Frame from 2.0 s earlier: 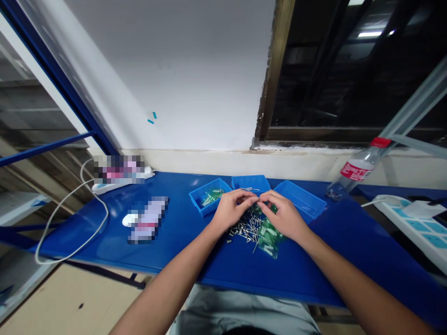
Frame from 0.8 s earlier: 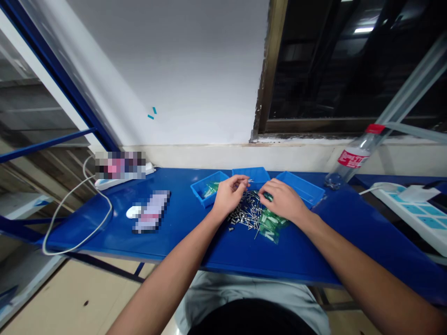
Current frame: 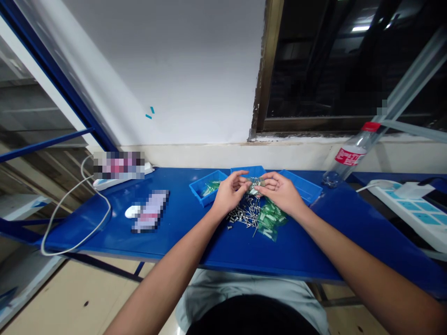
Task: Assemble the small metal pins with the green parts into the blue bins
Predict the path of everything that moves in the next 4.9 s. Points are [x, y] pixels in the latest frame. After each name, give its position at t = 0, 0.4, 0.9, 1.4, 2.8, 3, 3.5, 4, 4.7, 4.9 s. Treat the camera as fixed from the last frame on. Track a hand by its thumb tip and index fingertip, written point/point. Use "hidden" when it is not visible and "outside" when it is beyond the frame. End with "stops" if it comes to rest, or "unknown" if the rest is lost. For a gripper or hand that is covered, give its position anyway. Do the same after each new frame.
left hand: [252, 185]/[250, 175] [252, 186]/[248, 175] [249, 179]/[248, 176] [256, 190]/[256, 182] [249, 186]/[254, 185] [255, 190]/[257, 186] [253, 190]/[253, 183] [250, 189]/[255, 187] [231, 179]/[237, 174] [225, 181]/[227, 179]
right hand: [257, 187]/[262, 181] [261, 183]/[258, 173] [261, 185]/[257, 182] [255, 195]/[251, 179] [267, 184]/[260, 184] [266, 184]/[258, 188] [258, 186]/[259, 177] [267, 184]/[260, 185] [265, 187]/[256, 190] [260, 192]/[251, 194]

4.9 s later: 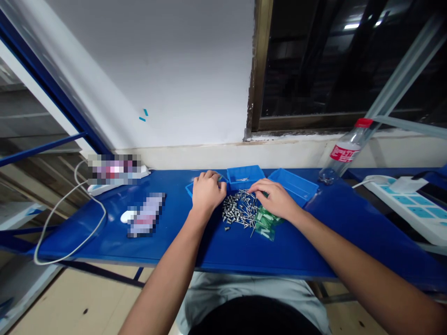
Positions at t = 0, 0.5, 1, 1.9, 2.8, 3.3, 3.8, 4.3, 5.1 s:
left hand: [220, 182]/[223, 180] [228, 178]/[227, 180] [247, 187]/[250, 185] [249, 191]/[253, 187] [251, 191]/[253, 188] [247, 192]/[249, 185] [249, 191]/[250, 188] [247, 191]/[248, 176] [249, 201]/[252, 198]
right hand: [256, 192]/[247, 195] [250, 202]/[246, 204] [254, 189]/[254, 188] [253, 188]/[253, 186] [254, 190]/[250, 190] [252, 192]/[251, 188] [253, 189]/[250, 189] [256, 189]/[250, 184] [272, 180]/[273, 181]

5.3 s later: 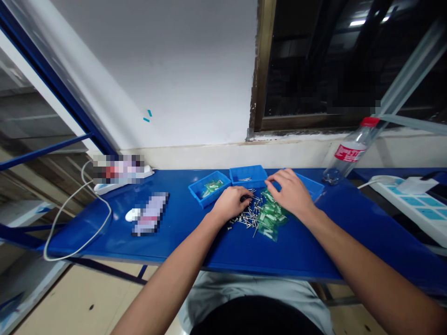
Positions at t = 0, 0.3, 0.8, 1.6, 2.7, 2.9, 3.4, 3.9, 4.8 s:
thin metal pin: hidden hidden hidden [254, 191] [253, 189] [254, 191] [252, 186] [256, 175] hidden
left hand: [250, 200]/[255, 198] [248, 200]/[255, 199] [249, 191]/[254, 184] [254, 192]/[254, 184] [253, 194]/[250, 187] [254, 198]/[251, 191] [255, 189]/[248, 183] [246, 180]/[243, 175] [245, 182]/[246, 176]
right hand: [268, 183]/[267, 184] [261, 189]/[260, 191] [261, 188]/[257, 187] [260, 193]/[257, 194] [258, 190]/[255, 191] [258, 194]/[257, 194] [260, 189]/[259, 193] [261, 181]/[259, 184] [258, 193]/[252, 191]

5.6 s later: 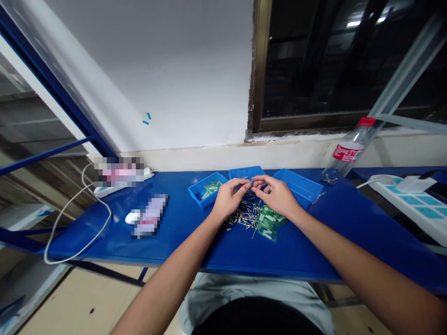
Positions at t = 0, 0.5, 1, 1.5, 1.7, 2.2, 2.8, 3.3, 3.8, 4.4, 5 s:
thin metal pin: [251, 185] [251, 182] [251, 189] [254, 186] [254, 188] [249, 191] [250, 185] [251, 186] [263, 173] hidden hidden
left hand: [250, 186]/[253, 185] [247, 187]/[248, 176] [250, 193]/[249, 179] [255, 190]/[254, 183] [256, 191]/[254, 187] [249, 195]/[245, 192] [250, 188]/[243, 183] [249, 186]/[249, 177] [254, 201]/[256, 196] [250, 200]/[255, 198] [253, 196]/[255, 193]
right hand: [255, 189]/[252, 181] [258, 184]/[255, 179] [257, 192]/[255, 192] [258, 191]/[255, 187] [257, 191]/[254, 190] [254, 191]/[251, 192] [257, 187]/[257, 193] [253, 189]/[252, 191] [262, 176]/[260, 180] [260, 197]/[264, 196] [269, 182]/[270, 185]

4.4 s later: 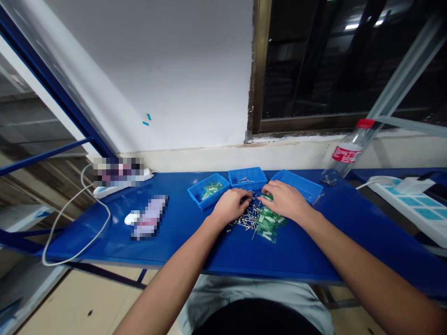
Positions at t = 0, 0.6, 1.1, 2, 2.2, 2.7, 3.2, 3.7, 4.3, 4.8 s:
small green plastic bag: [266, 197] [264, 189] [256, 189] [259, 187] [257, 188] [256, 185] [247, 183] [257, 184] stops
left hand: [250, 201]/[254, 199] [253, 197]/[255, 194] [256, 193]/[251, 178] [255, 197]/[262, 186] [254, 193]/[259, 185] [253, 187]/[247, 184] [253, 190]/[253, 185] [256, 191]/[251, 185] [251, 189]/[248, 182] [247, 189]/[252, 188]
right hand: [260, 198]/[264, 197] [269, 184]/[269, 186] [260, 184]/[262, 185] [258, 188]/[260, 179] [259, 183]/[257, 179] [256, 190]/[255, 186] [255, 194]/[253, 186] [259, 186]/[261, 183] [258, 187]/[259, 178] [264, 186]/[262, 186]

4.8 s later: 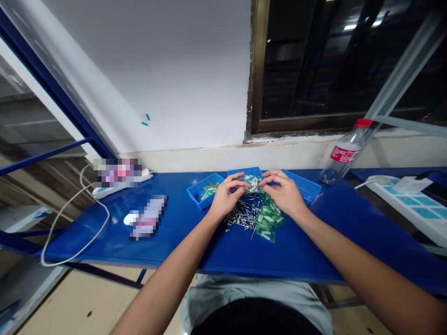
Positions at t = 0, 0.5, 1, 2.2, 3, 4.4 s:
left hand: [246, 189]/[251, 188] [256, 194]/[257, 188] [248, 190]/[247, 181] [229, 182]/[224, 188] [250, 193]/[252, 197] [250, 192]/[239, 186]
right hand: [263, 185]/[261, 186] [258, 189]/[254, 191] [261, 183]/[260, 180] [253, 202]/[250, 201] [256, 204]/[255, 207] [258, 191]/[254, 193]

